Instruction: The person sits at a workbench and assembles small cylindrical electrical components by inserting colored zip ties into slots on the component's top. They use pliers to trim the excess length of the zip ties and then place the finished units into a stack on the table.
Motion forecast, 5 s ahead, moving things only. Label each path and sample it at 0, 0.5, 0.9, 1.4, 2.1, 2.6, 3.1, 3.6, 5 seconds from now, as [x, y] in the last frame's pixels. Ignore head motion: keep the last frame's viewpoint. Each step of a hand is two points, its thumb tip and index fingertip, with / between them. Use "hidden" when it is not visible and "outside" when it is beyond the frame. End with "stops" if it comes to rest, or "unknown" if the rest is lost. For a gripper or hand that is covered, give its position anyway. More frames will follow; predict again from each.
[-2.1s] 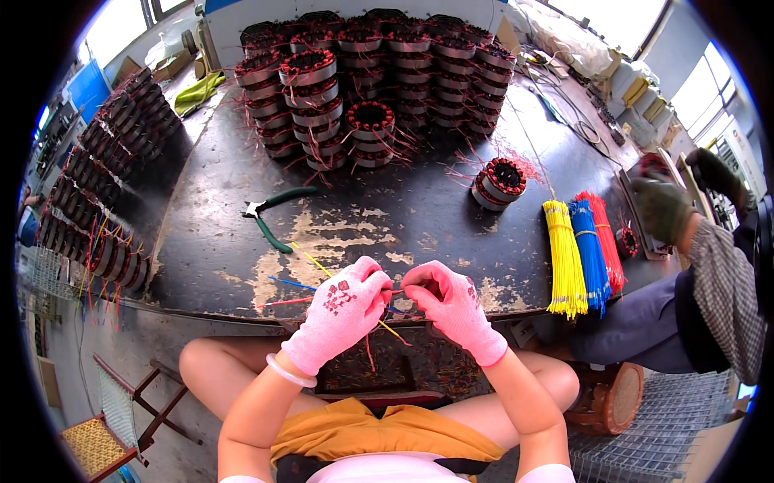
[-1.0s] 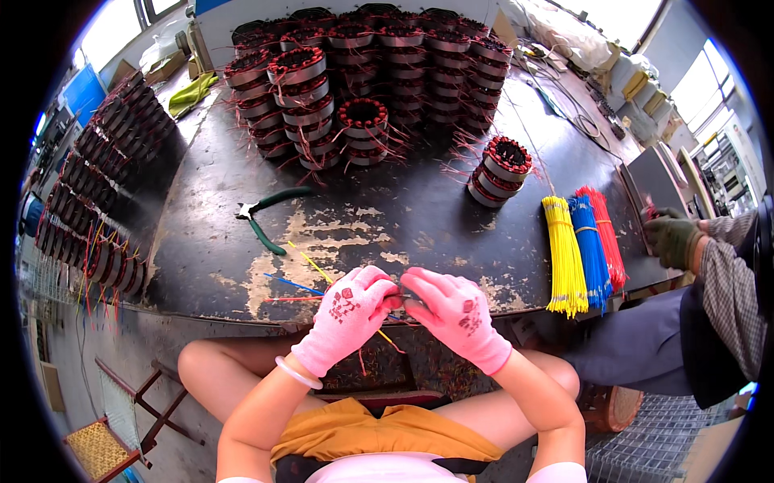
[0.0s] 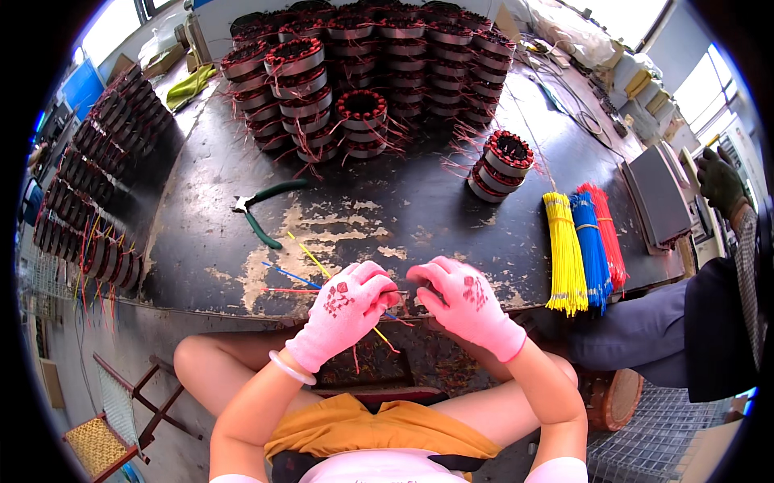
cylindrical stator with colored leads: [370, 299] [369, 301] [371, 300] [369, 300] [369, 300] [371, 299] [369, 302] [371, 301] [351, 301]
left hand: [386, 298]/[387, 290] [387, 301]/[386, 292] [389, 299]/[387, 291] [385, 300]/[388, 292] [388, 301]/[386, 294] [387, 299]/[388, 293] [387, 301]/[387, 294] [385, 299]/[386, 293] [354, 298]/[365, 271]
right hand: [411, 298]/[409, 283] [399, 290]/[404, 290] [404, 300]/[400, 272] [405, 302]/[399, 305] [406, 299]/[413, 273] [414, 302]/[413, 288] [404, 298]/[408, 283] [410, 299]/[411, 289] [383, 286]/[394, 296]

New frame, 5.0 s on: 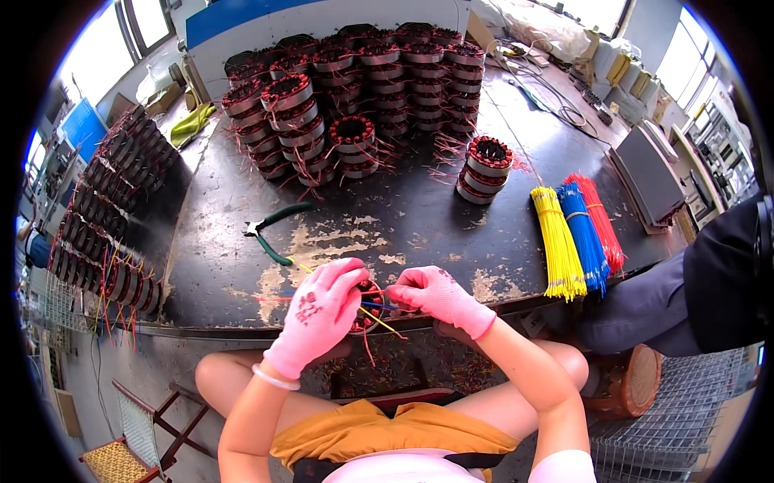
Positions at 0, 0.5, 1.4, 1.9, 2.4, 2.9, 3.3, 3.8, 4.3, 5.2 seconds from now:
cylindrical stator with colored leads: [359, 307] [368, 308] [380, 311] [350, 291] [344, 288] stops
green-handled cutting pliers: [266, 229] [266, 229] [263, 230] [434, 282] [417, 301] [415, 300] [410, 292] [423, 292] [413, 300] [424, 288]
left hand: [361, 302]/[369, 277] [372, 341]/[384, 286] [387, 334]/[388, 285] [363, 323]/[362, 267] [356, 321]/[360, 265] [358, 321]/[361, 265] [358, 321]/[360, 264] [359, 316]/[355, 260] stops
right hand: [388, 291]/[399, 301] [402, 298]/[416, 297] [292, 246]/[304, 209] [459, 284]/[436, 293] [428, 311]/[414, 320] [430, 310]/[417, 319] [423, 300]/[414, 315] [433, 298]/[420, 311] [428, 312]/[418, 321] [435, 296]/[424, 309]

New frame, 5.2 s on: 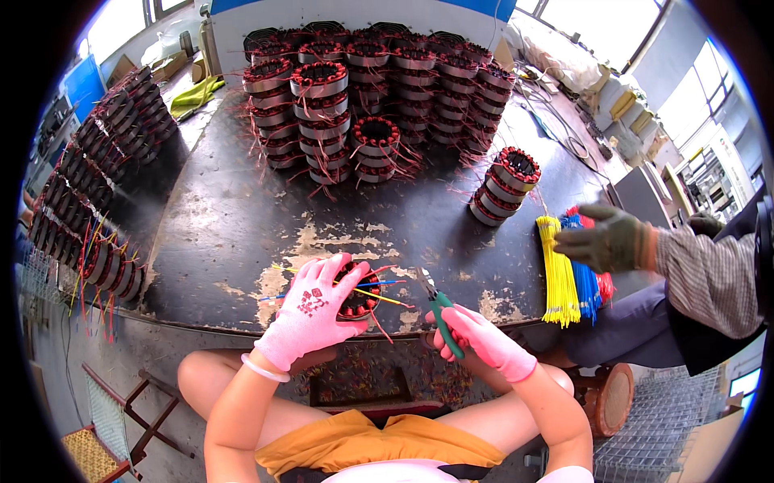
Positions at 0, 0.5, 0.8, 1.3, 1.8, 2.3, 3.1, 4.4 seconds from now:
cylindrical stator with colored leads: [353, 293] [353, 292] [354, 293] [353, 293] [346, 288] [351, 289] [301, 280] [277, 295]
green-handled cutting pliers: [440, 305] [432, 313] [431, 315] [439, 304] [426, 316] [421, 310] [428, 316] [284, 217]
left hand: [361, 326]/[361, 264] [368, 322]/[352, 263] [370, 323]/[353, 263] [360, 322]/[345, 263] [364, 315]/[330, 267] [370, 317]/[334, 269] [318, 310]/[285, 260] [285, 324]/[268, 269]
right hand: [444, 312]/[428, 324] [437, 321]/[423, 336] [438, 322]/[424, 337] [445, 310]/[428, 323] [435, 317]/[414, 337] [428, 314]/[415, 328] [451, 311]/[427, 336] [412, 262]/[409, 223]

